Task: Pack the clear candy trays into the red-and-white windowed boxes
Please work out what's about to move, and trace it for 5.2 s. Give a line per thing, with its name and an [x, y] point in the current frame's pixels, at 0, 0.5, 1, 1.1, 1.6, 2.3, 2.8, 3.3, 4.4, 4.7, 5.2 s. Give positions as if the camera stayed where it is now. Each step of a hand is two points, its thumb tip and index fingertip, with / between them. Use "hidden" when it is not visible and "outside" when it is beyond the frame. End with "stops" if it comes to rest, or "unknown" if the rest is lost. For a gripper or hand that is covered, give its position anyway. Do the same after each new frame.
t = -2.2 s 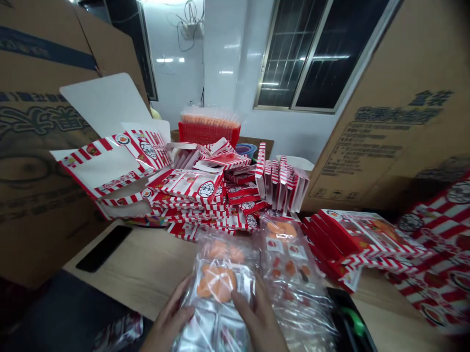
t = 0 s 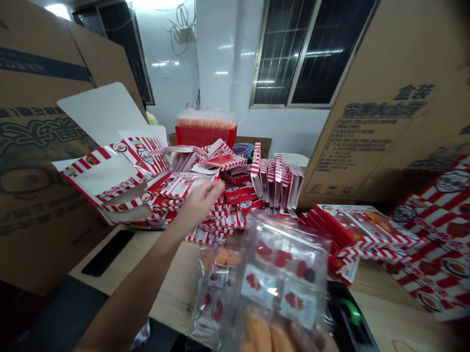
clear candy tray: hidden hidden [386, 295] [356, 289] [327, 270] [285, 242] [280, 264] [270, 268] outside outside hidden
red-and-white windowed box: [220, 162] [216, 144] [209, 347] outside [219, 344] outside outside outside outside outside [144, 278]
left hand: [221, 187]/[225, 194] [202, 131]/[203, 119] [246, 252]/[241, 259] [253, 289]/[250, 288] [194, 267]/[193, 256] [232, 278]/[229, 286] [232, 278]/[225, 286] [240, 297]/[233, 303] [241, 294]/[233, 311] [222, 315]/[219, 287] [145, 253]/[142, 246]

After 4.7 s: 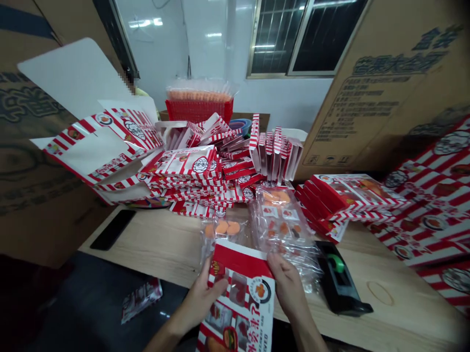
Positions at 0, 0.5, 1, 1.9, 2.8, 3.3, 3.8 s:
clear candy tray: [222, 235] [218, 251] [212, 261] [280, 254] [256, 232] [257, 230] [219, 335]
red-and-white windowed box: [238, 305] [148, 247] stops
red-and-white windowed box: [182, 163] [182, 163] [185, 162] [179, 210] [227, 313] [236, 319] [229, 321]
left hand: [224, 272]/[220, 251] [148, 228]/[144, 223] [166, 166]/[159, 168] [164, 203]/[159, 191] [213, 249]/[214, 240] [231, 250]/[228, 254] [222, 242]/[221, 239]
right hand: [265, 253]/[258, 264] [221, 278]/[224, 259] [252, 306]/[236, 290] [293, 270]/[295, 268] [280, 225]/[277, 223] [274, 214]/[275, 201] unknown

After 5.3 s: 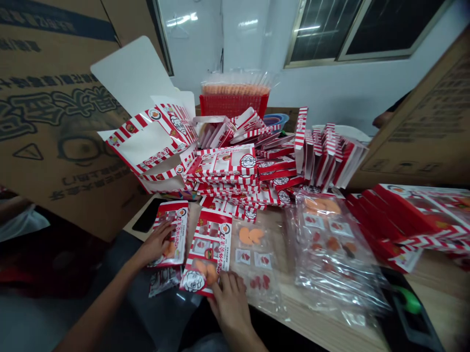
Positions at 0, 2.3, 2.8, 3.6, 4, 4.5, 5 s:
clear candy tray: [253, 261] [288, 281] [392, 287] [343, 244] [327, 240] [324, 245] [282, 347]
red-and-white windowed box: [169, 234] [174, 251] stops
red-and-white windowed box: [222, 161] [226, 163] [228, 200] [285, 343] outside [284, 351] [287, 351]
left hand: [167, 240]/[176, 229] [193, 165]/[192, 167] [179, 159]/[179, 163] [267, 247]/[260, 241] [278, 260]/[258, 269] [264, 249]/[258, 262] [273, 263]/[265, 256]
right hand: [209, 295]/[210, 283] [298, 295]/[308, 280] [399, 309]/[377, 305] [365, 260]/[351, 250] [356, 249]/[342, 224] [362, 224]/[363, 205] [322, 291]/[316, 294]

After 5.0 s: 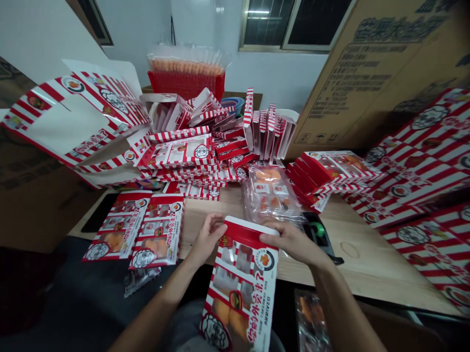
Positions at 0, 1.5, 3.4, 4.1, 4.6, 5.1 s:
clear candy tray: [235, 284] [229, 254] hidden hidden hidden hidden
clear candy tray: [268, 180] [268, 180] [272, 194] [290, 218] [310, 232] [309, 212]
red-and-white windowed box: [241, 286] [234, 258] [144, 231] [144, 235] stops
red-and-white windowed box: [176, 154] [176, 154] [176, 154] [174, 150] [183, 236] [219, 279]
left hand: [228, 225]/[224, 222] [218, 228]/[223, 219] [145, 201]/[141, 194] [139, 165]/[142, 162] [172, 204]/[167, 190] [227, 207]/[228, 197]
right hand: [260, 233]/[258, 238] [272, 198]/[268, 192] [293, 202]/[296, 209] [346, 214]/[343, 214] [366, 204]/[368, 200] [330, 206]/[302, 198]

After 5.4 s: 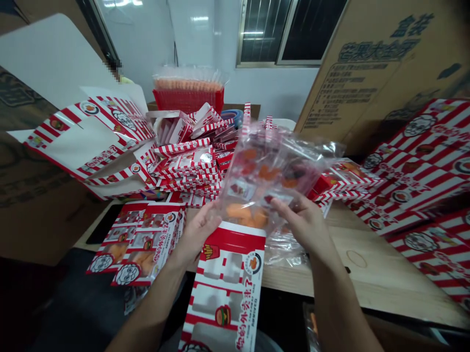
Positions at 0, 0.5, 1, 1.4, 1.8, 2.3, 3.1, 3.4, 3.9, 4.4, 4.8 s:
clear candy tray: [264, 186] [264, 192] [262, 202] [258, 209] [253, 212] [227, 300] hidden hidden hidden hidden hidden
clear candy tray: [267, 192] [267, 192] [267, 192] [267, 192] [267, 192] [267, 192] [271, 212] [276, 212] [290, 213] [294, 225] [288, 223]
red-and-white windowed box: [224, 291] [228, 298] [233, 300] [234, 304] [236, 305] [232, 299] [139, 241] [145, 249] stops
red-and-white windowed box: [183, 146] [183, 146] [183, 146] [183, 146] [183, 146] [183, 146] [183, 146] [182, 146] [190, 141] [192, 220] [223, 277]
left hand: [224, 216]/[221, 204] [222, 221]/[217, 227] [220, 225]/[214, 233] [221, 228]/[212, 243] [227, 241]/[228, 246] [216, 259]/[207, 237] [143, 211]/[143, 205] [166, 153]/[163, 147] [167, 134]/[169, 134] [158, 167]/[159, 169] [208, 219]/[206, 220]
right hand: [271, 199]/[271, 200] [275, 191]/[274, 193] [276, 205]/[270, 203] [266, 221]/[264, 223] [272, 208]/[265, 200] [255, 240]/[250, 245] [277, 216]/[281, 208] [291, 213]/[294, 215] [317, 225]/[313, 225] [319, 222]/[312, 219] [323, 213]/[306, 216]

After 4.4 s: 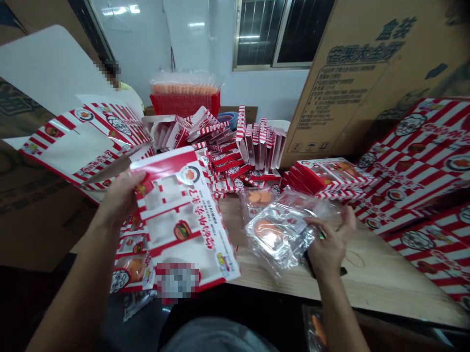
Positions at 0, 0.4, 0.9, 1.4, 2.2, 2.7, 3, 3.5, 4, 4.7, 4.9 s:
clear candy tray: [288, 227] [284, 224] [280, 204] [302, 182] [283, 195] [284, 211] [282, 205] [272, 208] [277, 213] [256, 221] [253, 223]
red-and-white windowed box: [185, 223] [216, 279] [223, 298] [230, 300] [234, 301] [238, 306] [238, 306] [239, 305] [239, 309] [236, 311] [234, 309]
left hand: [151, 171]/[154, 173] [202, 221]/[201, 223] [220, 232]/[221, 232] [224, 232]/[224, 233] [225, 232]/[226, 235] [220, 238]/[226, 235] [224, 238]/[223, 222] [222, 237]/[223, 225] [223, 238]/[219, 237] [224, 242]/[221, 241] [220, 243]/[217, 234]
right hand: [313, 223]/[307, 220] [318, 214]/[302, 217] [300, 209]/[302, 208] [318, 193]/[318, 189] [286, 205]/[285, 198] [297, 222]/[295, 213] [286, 217]/[281, 210] [278, 219]/[276, 209] [283, 228]/[281, 217] [280, 199]/[281, 186] [279, 206]/[279, 192]

